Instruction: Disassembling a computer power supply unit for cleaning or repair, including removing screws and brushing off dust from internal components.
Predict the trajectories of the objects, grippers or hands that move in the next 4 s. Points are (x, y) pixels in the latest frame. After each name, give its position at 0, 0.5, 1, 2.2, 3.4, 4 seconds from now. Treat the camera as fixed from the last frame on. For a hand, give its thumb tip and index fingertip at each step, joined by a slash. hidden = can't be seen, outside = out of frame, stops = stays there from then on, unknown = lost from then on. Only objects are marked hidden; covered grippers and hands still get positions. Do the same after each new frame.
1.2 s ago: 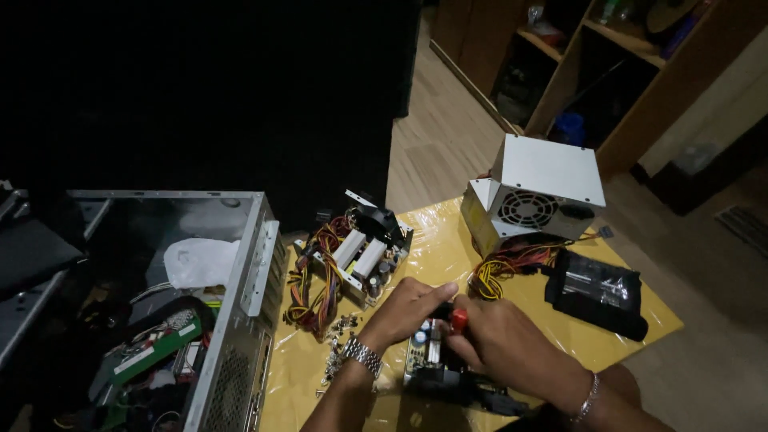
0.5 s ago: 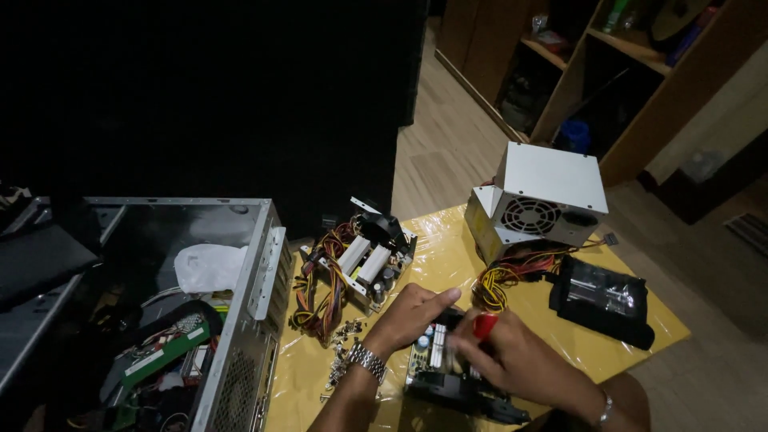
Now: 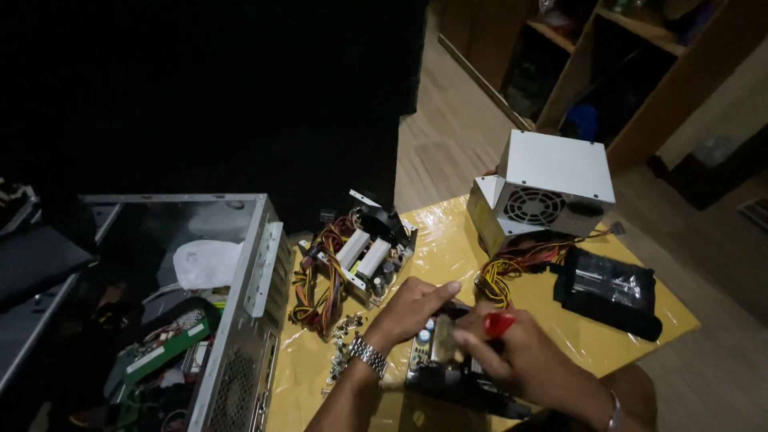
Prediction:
wooden paintbrush with red-tipped handle: (473, 330) (481, 327) (514, 357) (525, 347) (574, 399) (468, 347)
left hand: (458, 288)/(427, 318) (461, 292)/(439, 316) (450, 280)/(462, 290) (258, 271)/(299, 269) (326, 364)/(362, 363) (462, 408)/(421, 373)
right hand: (462, 336)/(455, 348) (470, 341)/(471, 354) (497, 368)/(505, 372) (506, 358)/(516, 355) (545, 416)/(535, 379) (460, 359)/(456, 359)

